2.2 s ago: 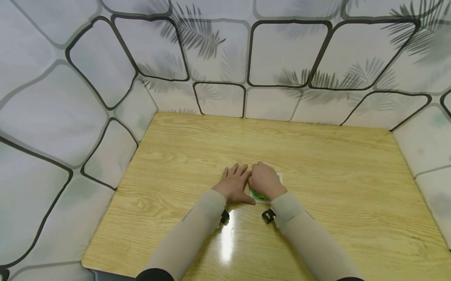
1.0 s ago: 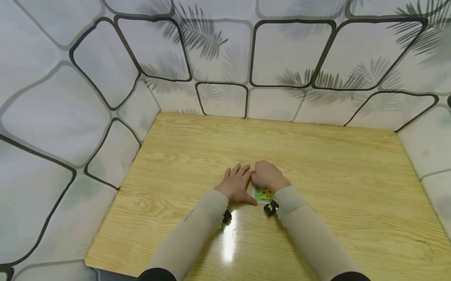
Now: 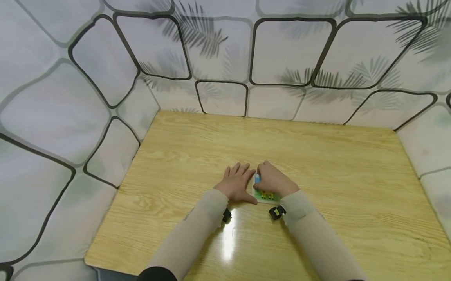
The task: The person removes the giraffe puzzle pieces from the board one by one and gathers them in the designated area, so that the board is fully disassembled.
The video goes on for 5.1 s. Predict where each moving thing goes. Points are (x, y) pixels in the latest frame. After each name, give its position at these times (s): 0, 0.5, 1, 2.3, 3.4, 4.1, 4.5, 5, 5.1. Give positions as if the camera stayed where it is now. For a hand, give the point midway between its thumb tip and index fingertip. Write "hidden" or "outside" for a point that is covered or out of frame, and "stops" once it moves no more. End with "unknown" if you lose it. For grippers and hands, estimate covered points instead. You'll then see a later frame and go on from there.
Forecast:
blue sky puzzle piece with white cloud: (257, 177) (257, 177) (258, 175) (293, 179) hidden hidden hidden (294, 180) (294, 180)
giraffe head puzzle piece: hidden hidden hidden (269, 177) (266, 176) (269, 177) (270, 177) (289, 171) (295, 172)
right hand: (256, 181) (256, 182) (257, 177) (293, 174) (262, 179) (264, 178) (269, 179) (292, 169) (298, 169)

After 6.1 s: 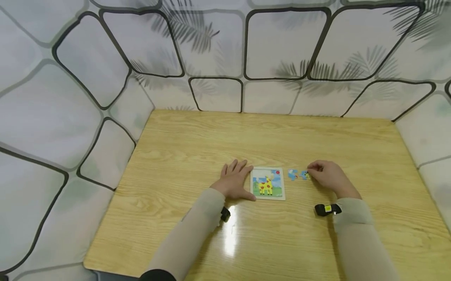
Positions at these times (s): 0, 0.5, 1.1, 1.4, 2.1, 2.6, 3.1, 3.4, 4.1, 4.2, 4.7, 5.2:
blue puzzle piece with red dot: (277, 174) (275, 176) (275, 175) (274, 174) (276, 174) (277, 174) (301, 170) (322, 172) (325, 175) stops
right hand: (307, 169) (273, 175) (272, 176) (271, 176) (273, 175) (277, 172) (300, 167) (323, 168) (325, 172) (324, 171) (272, 180) (255, 181)

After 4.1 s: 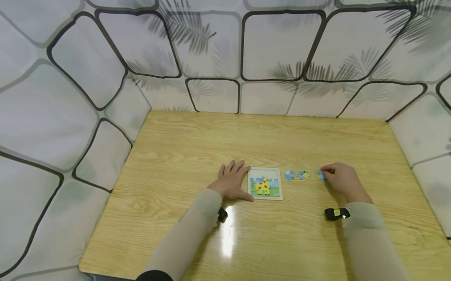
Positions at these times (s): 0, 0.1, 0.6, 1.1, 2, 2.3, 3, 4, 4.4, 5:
blue-green puzzle piece with giraffe tail: (254, 183) (254, 183) (254, 183) (254, 181) (256, 183) (261, 181) (256, 184) (258, 180) (274, 173) (293, 188)
right hand: (321, 171) (320, 171) (269, 180) (252, 181) (256, 181) (263, 180) (257, 186) (261, 180) (278, 174) (295, 186)

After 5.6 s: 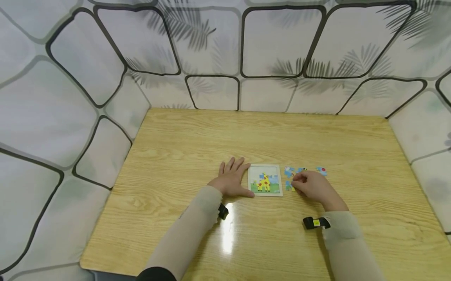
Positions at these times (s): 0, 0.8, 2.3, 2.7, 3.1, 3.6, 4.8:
yellow giraffe body puzzle piece: (265, 181) (265, 181) (300, 178) (306, 186) (305, 186) (309, 184) hidden
right hand: (291, 182) (266, 180) (302, 172) (308, 181) (307, 183) (272, 179) (279, 181)

